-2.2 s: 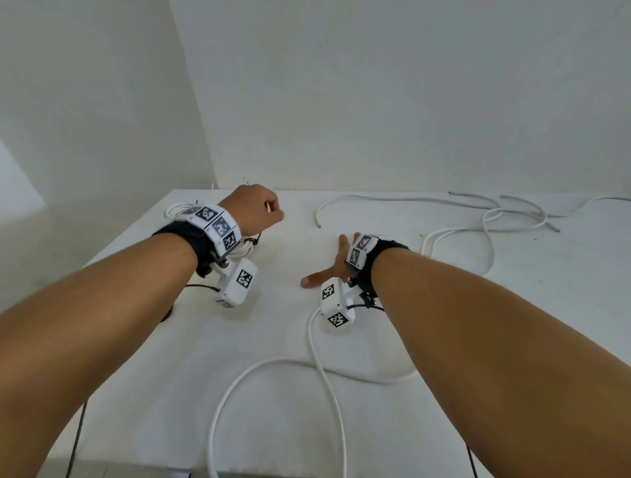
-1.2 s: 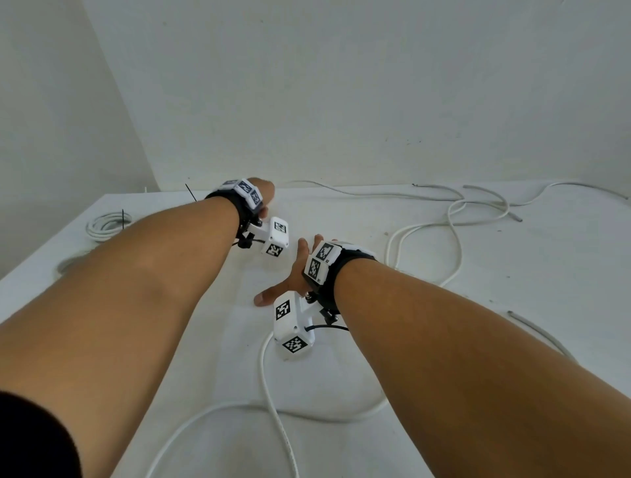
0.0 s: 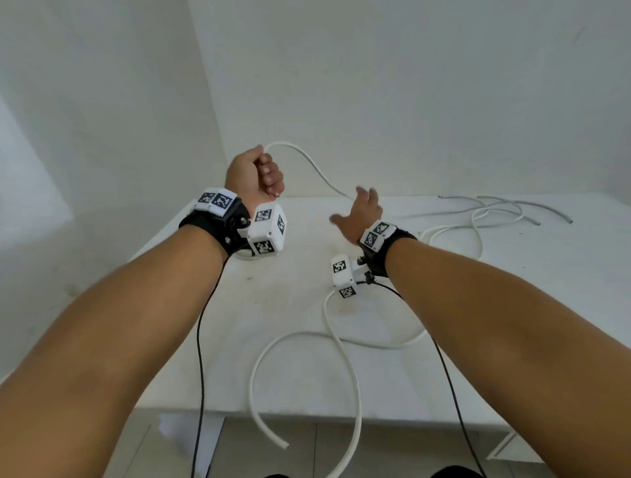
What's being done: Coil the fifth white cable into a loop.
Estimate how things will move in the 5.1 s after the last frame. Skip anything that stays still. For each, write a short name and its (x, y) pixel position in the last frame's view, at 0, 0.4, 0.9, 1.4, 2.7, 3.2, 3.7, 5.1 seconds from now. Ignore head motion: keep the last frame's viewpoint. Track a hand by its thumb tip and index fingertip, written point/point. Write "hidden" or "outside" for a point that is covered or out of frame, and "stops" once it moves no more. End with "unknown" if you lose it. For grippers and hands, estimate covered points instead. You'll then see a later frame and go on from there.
white cable: (330, 184) (305, 184) (283, 243) (316, 228) (327, 239) (340, 238) (348, 193) (316, 206)
left hand: (264, 153)/(263, 164) (275, 134)/(275, 153) (272, 165)/(276, 183) (309, 220)/(300, 239) (318, 192)/(311, 205) (341, 223)/(320, 235) (314, 154)/(313, 180) (318, 200)/(314, 217)
right hand: (331, 216)/(360, 189) (306, 199)/(298, 213) (289, 241)/(286, 246) (322, 221)/(330, 220) (336, 236)/(332, 242) (349, 223)/(354, 234) (360, 249)/(368, 254) (336, 212)/(329, 220)

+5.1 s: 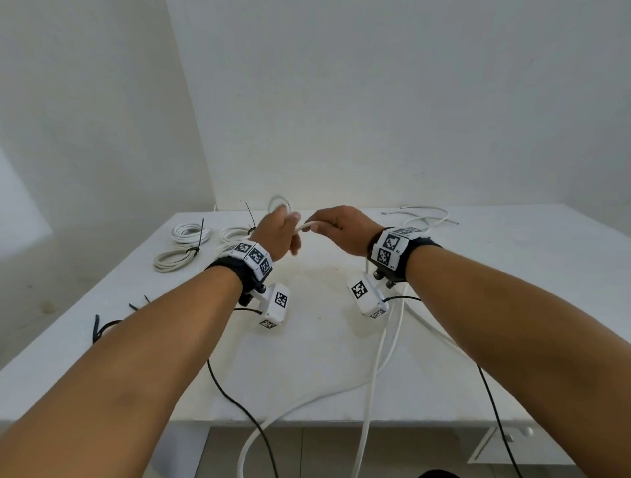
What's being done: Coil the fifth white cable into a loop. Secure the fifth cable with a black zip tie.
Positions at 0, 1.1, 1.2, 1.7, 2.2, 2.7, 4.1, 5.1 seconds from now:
white cable: (292, 217) (311, 208) (309, 216) (286, 201) (303, 235) (301, 233) (124, 279) (141, 291)
black zip tie: hidden hidden (129, 318) (129, 318) (129, 318) (129, 318) (129, 318) (169, 289)
left hand: (296, 212)/(293, 227) (301, 180)/(305, 197) (301, 184)/(306, 196) (296, 195)/(293, 208) (312, 218)/(307, 243) (302, 190)/(295, 219) (109, 246)/(108, 267) (132, 259)/(126, 280)
right hand: (313, 222)/(307, 230) (323, 210)/(334, 236) (321, 219)/(325, 243) (300, 244)/(312, 256) (310, 228)/(314, 225) (308, 197)/(298, 193) (189, 294)/(189, 297) (216, 272)/(226, 280)

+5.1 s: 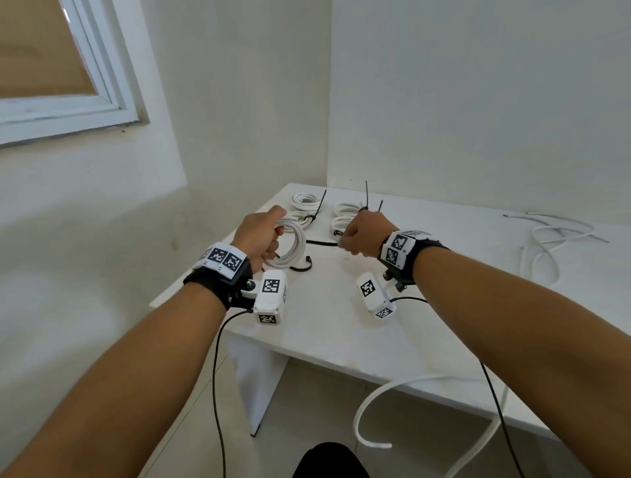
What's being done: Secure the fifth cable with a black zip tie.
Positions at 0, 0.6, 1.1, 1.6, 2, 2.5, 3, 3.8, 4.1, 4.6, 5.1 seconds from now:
white cable: (287, 242) (406, 261) (432, 274) (421, 252) (419, 254) (420, 254) (420, 255) (433, 259) (421, 251) (421, 249) (431, 245)
black zip tie: (323, 243) (435, 231) (473, 257) (451, 237) (448, 218) (458, 228) (464, 230) (483, 233) (477, 227) (475, 234) (490, 247)
left hand: (284, 213)/(279, 230) (409, 227)/(406, 247) (431, 244)/(430, 253) (409, 227)/(410, 235) (410, 227)/(414, 238) (414, 224)/(414, 235) (422, 221)/(418, 232) (444, 221)/(451, 233) (429, 215)/(436, 225) (437, 217)/(439, 225) (450, 230)/(449, 238)
right hand: (342, 240)/(349, 250) (415, 230)/(419, 228) (439, 237)/(443, 235) (425, 276)/(424, 242) (427, 242)/(425, 245) (442, 229)/(443, 239) (449, 206)/(447, 207) (452, 210)/(454, 211) (453, 203)/(463, 201) (447, 216)/(443, 220) (452, 223)/(450, 226)

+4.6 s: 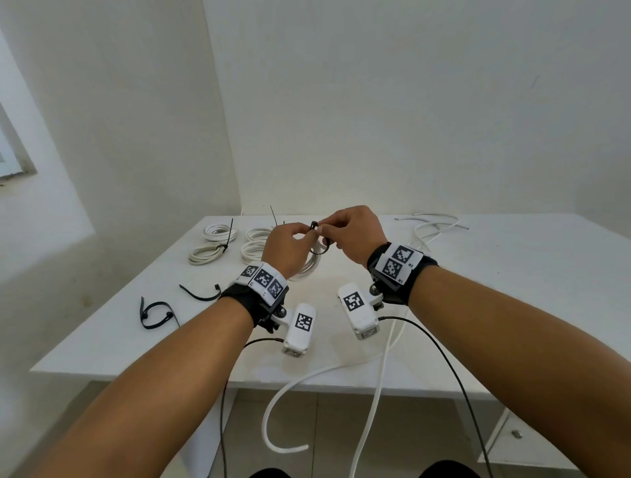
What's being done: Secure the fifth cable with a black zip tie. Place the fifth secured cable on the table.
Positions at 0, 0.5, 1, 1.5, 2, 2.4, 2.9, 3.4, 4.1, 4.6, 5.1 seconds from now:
white cable: (309, 259) (313, 254) (317, 271) (316, 269) (317, 265) (314, 258) (296, 240) (317, 220) (318, 229) (310, 231) (310, 231)
black zip tie: (319, 239) (327, 248) (329, 242) (321, 236) (324, 227) (319, 218) (300, 215) (326, 207) (325, 218) stops
left hand: (316, 229)/(319, 236) (324, 238)/(328, 245) (320, 241)/(330, 255) (313, 233)/(323, 244) (324, 241)/(320, 243) (319, 234)/(315, 238) (297, 232)/(304, 229) (319, 225)/(315, 213) (321, 228)/(315, 228) (326, 218)/(326, 219) (326, 334)/(304, 330)
right hand: (322, 227)/(319, 231) (324, 232)/(326, 236) (338, 221)/(344, 224) (322, 220)/(325, 224) (319, 215)/(322, 226) (314, 218)/(317, 230) (327, 265)/(353, 259) (332, 273)/(358, 250) (329, 279)/(359, 247) (328, 279)/(358, 254) (328, 278)/(360, 271)

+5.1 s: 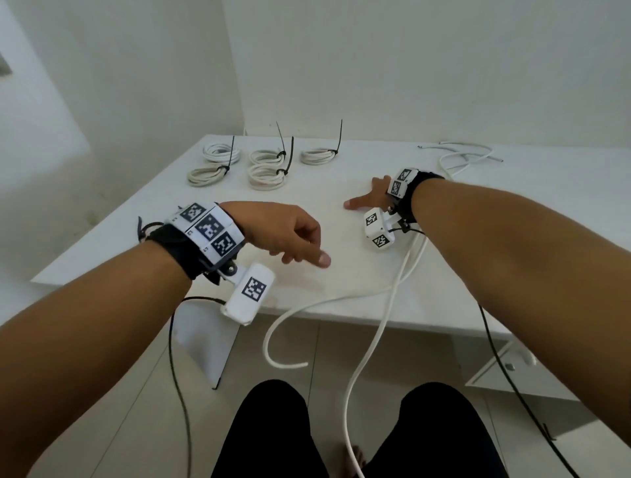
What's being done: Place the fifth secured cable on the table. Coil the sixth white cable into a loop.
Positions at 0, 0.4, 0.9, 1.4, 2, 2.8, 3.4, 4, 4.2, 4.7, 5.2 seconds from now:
white cable: (408, 273) (385, 286) (334, 184) (365, 137) (370, 130) (354, 179) (363, 160) (367, 150) (354, 165) (344, 188) (372, 158)
left hand: (333, 264)/(309, 259) (309, 305)/(302, 295) (310, 175)/(300, 181) (325, 145)/(311, 166) (348, 106)/(359, 113) (344, 159)/(338, 179) (351, 165)/(338, 179) (311, 63)/(320, 75) (312, 82)/(321, 93) (350, 136)/(345, 158) (358, 142)/(344, 160)
right hand: (338, 207)/(374, 203) (350, 214)/(374, 207) (333, 187)/(330, 197) (382, 134)/(374, 146) (386, 134)/(377, 144) (359, 176)/(359, 176) (374, 147)/(387, 151) (393, 164)/(385, 180) (381, 174)/(372, 184) (367, 183)/(357, 185) (379, 167)/(393, 168)

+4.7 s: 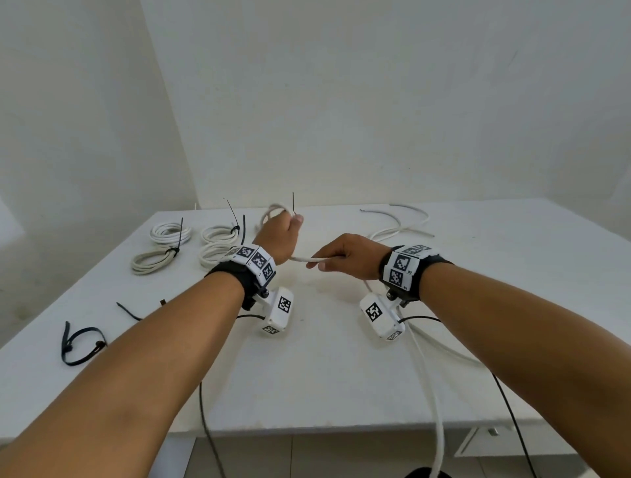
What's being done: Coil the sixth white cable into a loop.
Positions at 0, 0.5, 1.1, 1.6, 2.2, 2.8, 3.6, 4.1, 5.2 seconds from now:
white cable: (301, 259) (324, 228) (315, 184) (282, 217) (279, 252) (305, 256) (284, 231) (267, 215) (291, 259)
left hand: (299, 214)/(296, 235) (307, 222)/(293, 241) (257, 197)/(252, 225) (249, 186)/(250, 214) (268, 203)/(270, 216) (310, 231)/(291, 255) (268, 193)/(281, 210) (289, 206)/(290, 227) (298, 198)/(299, 253)
right hand: (319, 261)/(310, 262) (330, 243)/(344, 243) (347, 226)/(359, 232) (345, 236)/(344, 243) (306, 265)/(310, 269) (314, 235)/(324, 237) (304, 250)/(311, 261) (292, 255)/(301, 256) (281, 248)/(281, 233)

